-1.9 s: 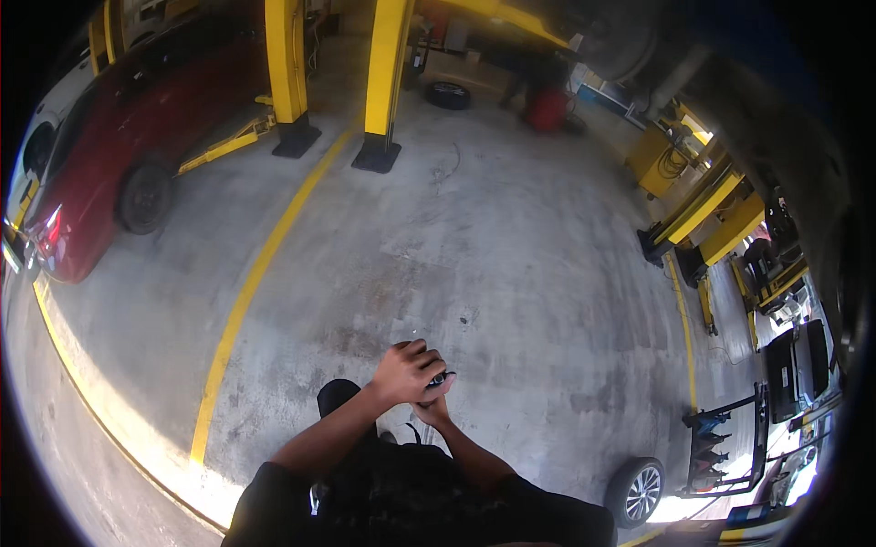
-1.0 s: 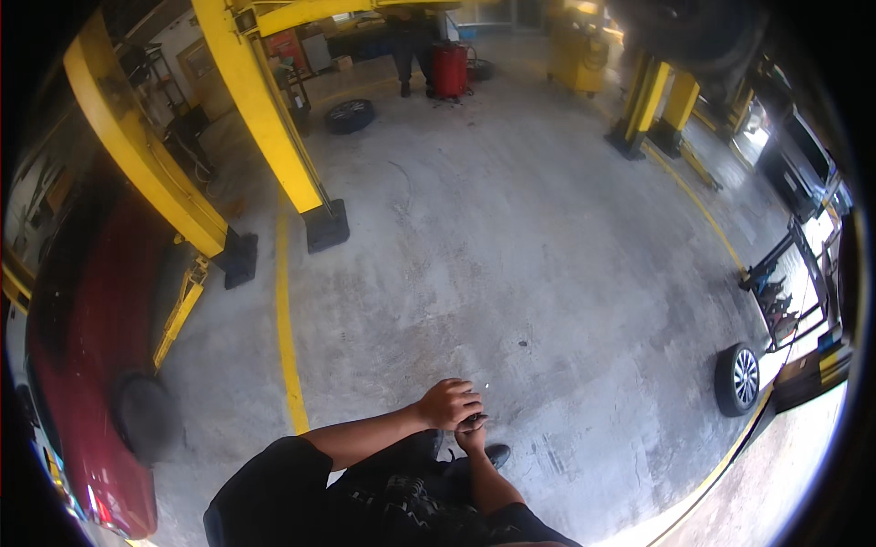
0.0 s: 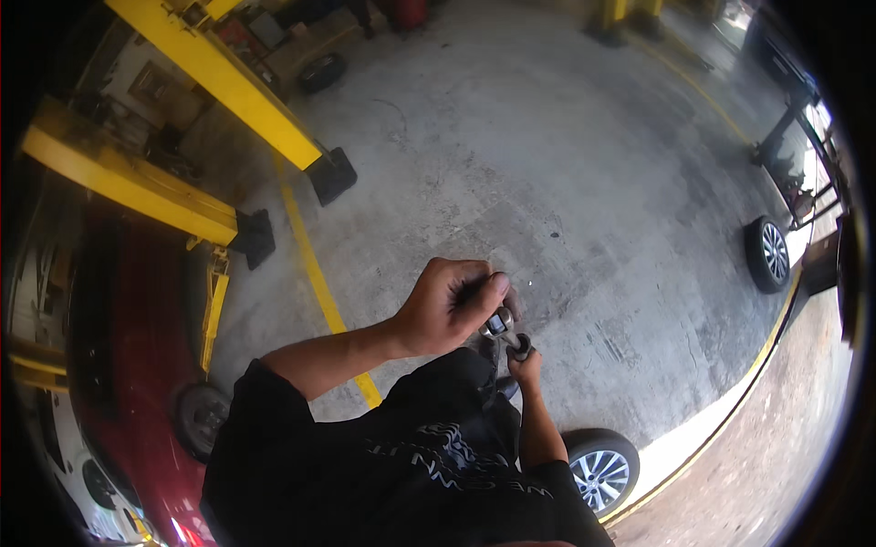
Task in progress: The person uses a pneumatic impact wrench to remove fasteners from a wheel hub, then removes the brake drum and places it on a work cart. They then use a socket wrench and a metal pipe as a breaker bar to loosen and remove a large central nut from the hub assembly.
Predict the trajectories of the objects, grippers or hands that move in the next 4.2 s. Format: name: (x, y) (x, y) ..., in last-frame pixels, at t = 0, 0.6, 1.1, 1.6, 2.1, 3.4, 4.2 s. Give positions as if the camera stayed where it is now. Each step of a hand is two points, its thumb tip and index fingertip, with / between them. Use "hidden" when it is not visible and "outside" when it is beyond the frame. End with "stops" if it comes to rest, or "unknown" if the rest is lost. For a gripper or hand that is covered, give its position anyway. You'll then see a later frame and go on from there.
long gray metal pipe: (520, 351) (474, 303) (342, 196) (289, 155) (289, 155) (289, 163) (289, 163)
steel breaker bar: (508, 334) (136, 283) (167, 273) (178, 214) (182, 214) (177, 171) (201, 200)
large steel socket: (482, 312) (87, 302) (155, 276) hidden hidden hidden (202, 210)
left hand: (496, 284)/(495, 310) (53, 265)/(67, 258) (148, 261)/(159, 273) (148, 226)/(162, 232) (139, 220)/(132, 225) (149, 173)/(155, 181) (195, 199)/(204, 205)
right hand: (508, 350)/(514, 344) (456, 306)/(468, 310) (327, 196)/(337, 204) (277, 155)/(286, 159) (280, 155)/(289, 158) (249, 174)/(253, 172) (199, 202)/(205, 205)

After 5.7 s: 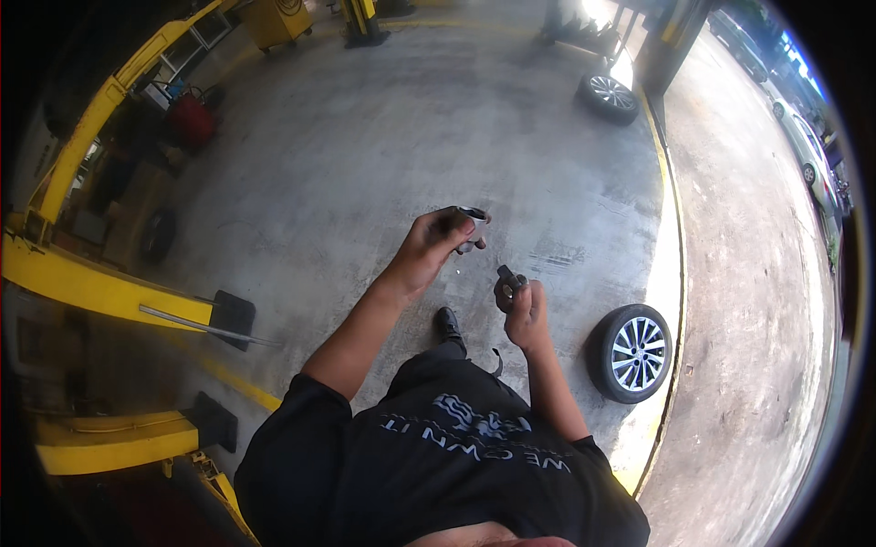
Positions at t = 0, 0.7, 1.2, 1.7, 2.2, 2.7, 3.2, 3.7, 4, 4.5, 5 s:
steel breaker bar: (509, 289) (485, 158) (490, 146) (372, 84) outside outside outside outside outside outside outside
large steel socket: (469, 223) (458, 136) (472, 133) (396, 17) outside outside outside hidden hidden hidden hidden
left hand: (471, 225)/(481, 222) (449, 105)/(452, 133) (460, 104)/(461, 129) (358, 128)/(353, 134) outside outside outside outside outside outside outside
right hand: (516, 283)/(498, 295) (490, 146)/(478, 173) (498, 137)/(476, 160) (404, 24)/(377, 40) outside outside outside outside outside outside outside

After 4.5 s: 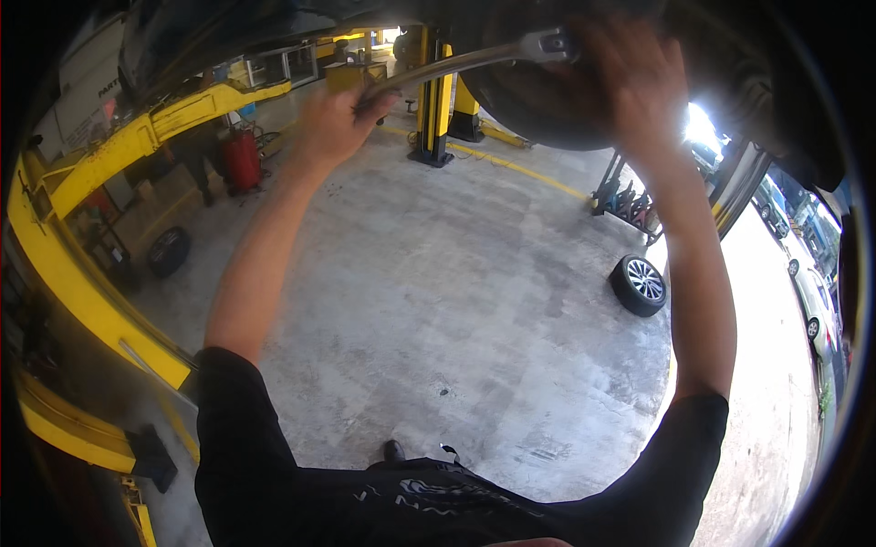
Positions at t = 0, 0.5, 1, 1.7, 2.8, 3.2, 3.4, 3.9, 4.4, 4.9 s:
steel breaker bar: (431, 70) (431, 27) (430, 25) (396, 332) (429, 356) (437, 349) (416, 312) (426, 95) (450, 58) (462, 91)
large steel socket: hidden hidden hidden (418, 238) (412, 334) (443, 275) (457, 232) (554, 47) hidden hidden
left hand: (391, 95)/(376, 86) (391, 40)/(376, 19) (371, 38)/(353, 18) (389, 343)/(394, 336) (413, 302)/(412, 323) (420, 365)/(430, 359) (395, 341)/(396, 349) (362, 127)/(352, 149) (402, 66)/(394, 69) (419, 101)/(409, 129)
right hand: (571, 74)/(573, 24) (557, 63)/(586, 30) (555, 65)/(571, 23) (431, 272)/(406, 296) (434, 348)/(430, 371) (470, 305)/(436, 329) (457, 287)/(464, 277) (571, 87)/(560, 26) (573, 78)/(579, 35) (583, 76)/(582, 36)

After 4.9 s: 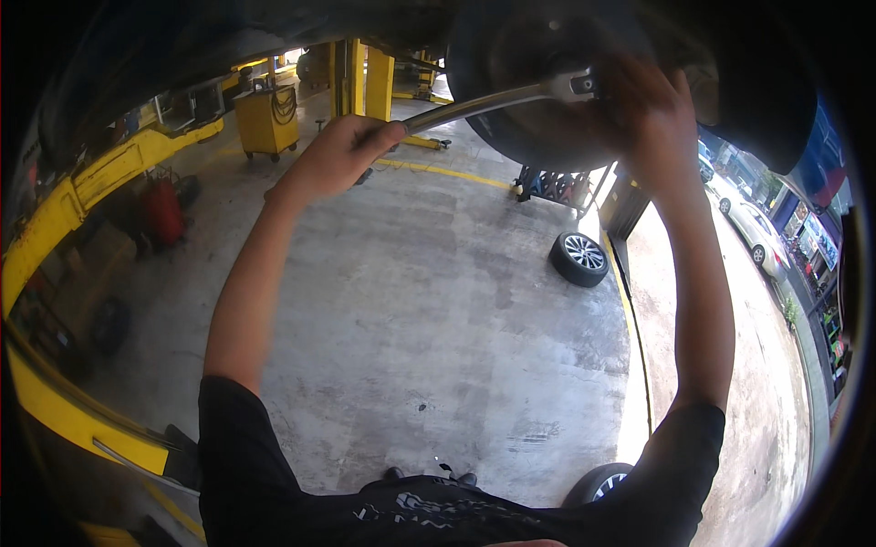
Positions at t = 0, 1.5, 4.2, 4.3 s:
steel breaker bar: (445, 114) (396, 145) (357, 107) (357, 107)
left hand: (403, 129)/(382, 160) (468, 125)/(435, 132) (371, 475)/(360, 479) outside
right hand: (586, 102)/(592, 65) (590, 73)/(601, 51) (532, 374)/(529, 370) (521, 451)/(518, 451)

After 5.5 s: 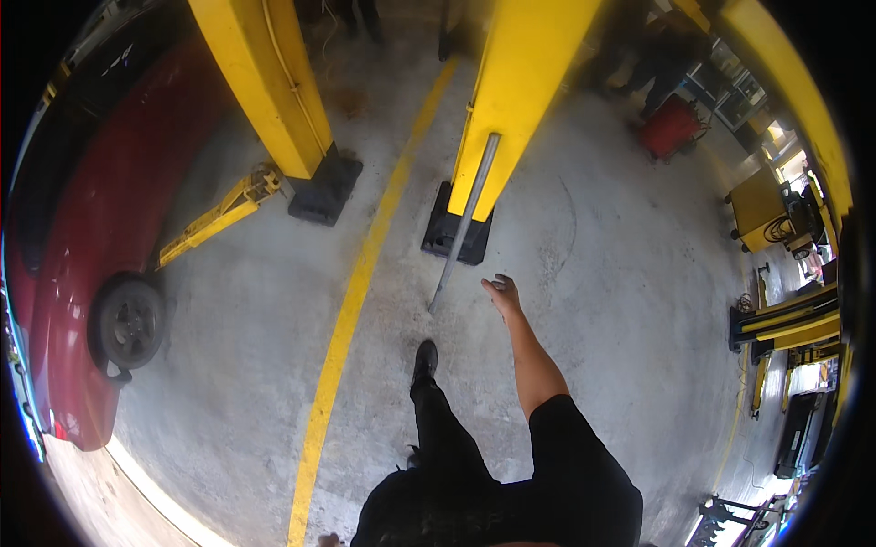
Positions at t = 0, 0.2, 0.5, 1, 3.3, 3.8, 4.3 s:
long gray metal pipe: (464, 226) (464, 226) (473, 209) (472, 320) (738, 395) (751, 403) (764, 442)
left hand: (345, 526)/(343, 525) (343, 508)/(345, 509) (318, 460)/(321, 458) (371, 324)/(376, 286) (739, 402)/(737, 394) (753, 411)/(752, 404) (765, 447)/(767, 438)
right hand: (483, 281)/(499, 275) (469, 187)/(497, 189) (477, 169)/(481, 181) (488, 295)/(485, 306) unknown

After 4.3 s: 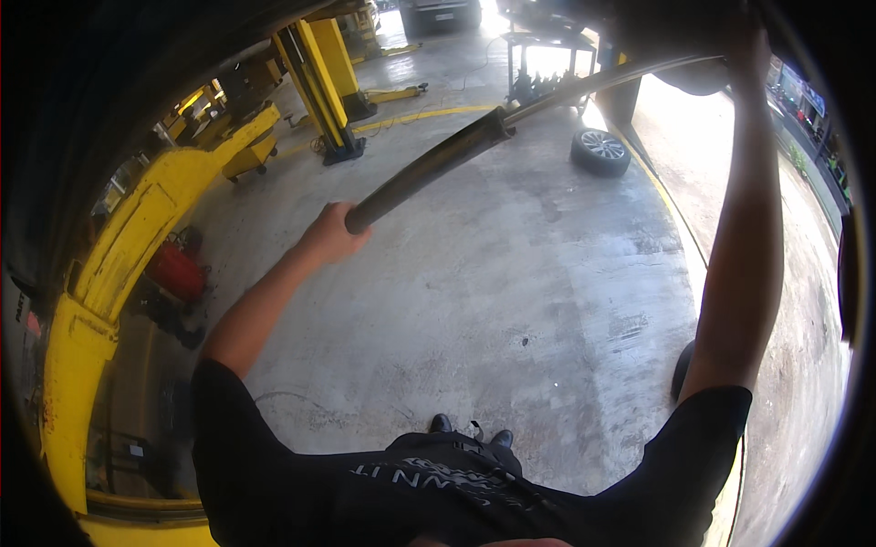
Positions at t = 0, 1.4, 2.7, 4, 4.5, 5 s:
long gray metal pipe: (375, 206) (493, 121) (315, 238) (235, 144) (128, 147) (194, 219)
steel breaker bar: (602, 81) (681, 40) hidden hidden hidden hidden
left hand: (371, 228)/(361, 224) (494, 153)/(467, 140) (507, 135)/(474, 150) (582, 110)/(585, 50) unknown

